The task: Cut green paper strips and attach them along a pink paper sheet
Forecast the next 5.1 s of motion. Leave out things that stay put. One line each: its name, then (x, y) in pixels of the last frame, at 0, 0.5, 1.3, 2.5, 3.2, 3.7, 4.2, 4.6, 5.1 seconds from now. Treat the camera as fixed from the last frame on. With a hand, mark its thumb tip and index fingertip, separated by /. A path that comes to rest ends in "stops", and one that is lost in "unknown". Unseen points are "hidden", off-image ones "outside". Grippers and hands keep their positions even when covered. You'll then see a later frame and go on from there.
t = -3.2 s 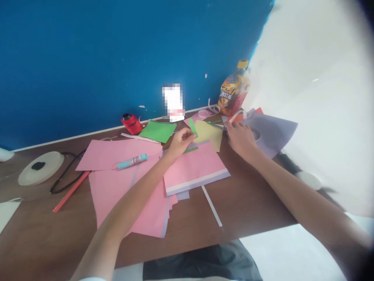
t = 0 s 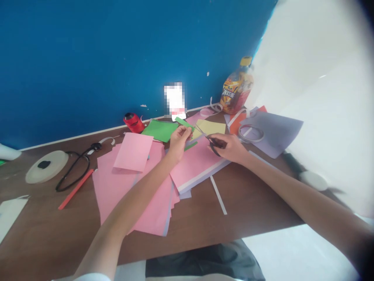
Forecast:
short green paper strip: (185, 123) (189, 125) (189, 127) (191, 127) (189, 126) (191, 128) (193, 131) stops

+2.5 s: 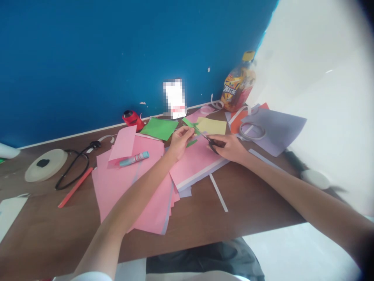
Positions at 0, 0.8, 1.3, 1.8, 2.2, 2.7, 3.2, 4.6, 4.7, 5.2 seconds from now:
short green paper strip: (191, 125) (188, 124) (191, 126) (193, 129) (194, 130) stops

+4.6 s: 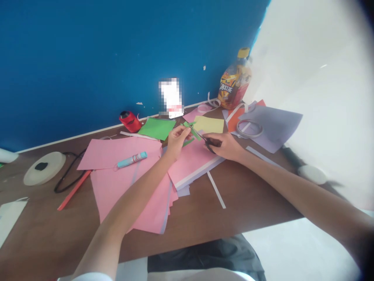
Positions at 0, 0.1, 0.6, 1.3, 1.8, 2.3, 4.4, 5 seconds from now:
black-handled scissors: (205, 139) (205, 139) (204, 139) (213, 125) (216, 126) (213, 128) (217, 125) (217, 125)
short green paper strip: (193, 130) (193, 130) (193, 131) (187, 127) (188, 125) (187, 126) (200, 142) (203, 141)
right hand: (214, 147)/(209, 142) (215, 147)/(209, 141) (215, 146)/(209, 141) (224, 135)/(222, 123) (225, 135)/(226, 124) (224, 136)/(224, 127) (216, 141)/(216, 140) (220, 140)/(219, 136)

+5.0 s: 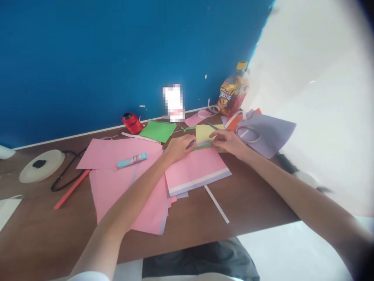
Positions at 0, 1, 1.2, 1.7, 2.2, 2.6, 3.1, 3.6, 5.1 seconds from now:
left hand: (203, 146)/(203, 145) (206, 149)/(208, 149) (206, 149)/(208, 150) (206, 150)/(207, 149) (206, 150)/(207, 146) (205, 151)/(208, 149) (205, 151)/(208, 149) (206, 151)/(208, 149) (208, 154)/(210, 155)

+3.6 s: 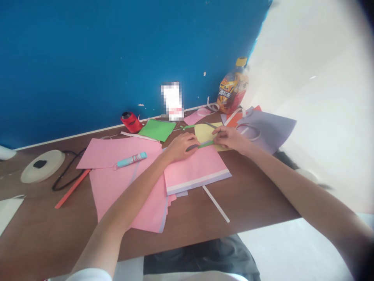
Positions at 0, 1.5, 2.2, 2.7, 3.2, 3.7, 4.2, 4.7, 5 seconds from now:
pink paper sheet with striped borders: (196, 169) (196, 169) (196, 169) (196, 169) (189, 173) stops
left hand: (205, 149)/(208, 147) (207, 152)/(209, 153) (203, 146)/(201, 149) (194, 139)/(199, 132) (208, 152)/(213, 135) (213, 148)/(214, 146) (215, 147)/(215, 147) stops
right hand: (221, 142)/(221, 137) (224, 144)/(221, 141) (222, 143)/(218, 143) (220, 142)/(214, 142) (215, 146)/(208, 144) (217, 144)/(211, 144) (219, 143)/(214, 144) (217, 148)/(216, 148) (219, 146)/(215, 149)

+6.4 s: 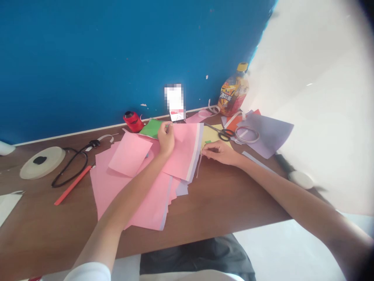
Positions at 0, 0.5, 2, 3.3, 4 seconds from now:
pink paper sheet with striped borders: (182, 151) (183, 152) (204, 170) (212, 182) (212, 182)
black-handled scissors: (223, 133) (223, 133) hidden (219, 133) (220, 126)
green paper sheet: (152, 129) (152, 129) hidden (153, 128) (164, 123)
white paper strip: (199, 162) (209, 165) hidden hidden hidden
left hand: (179, 126)/(181, 126) (179, 126)/(181, 126) (198, 139)/(201, 145) (185, 134)/(181, 128) (178, 124)/(172, 129)
right hand: (210, 154)/(213, 159) (213, 152)/(215, 156) (217, 143)/(216, 142) (232, 136)/(229, 134) (235, 133)/(228, 122)

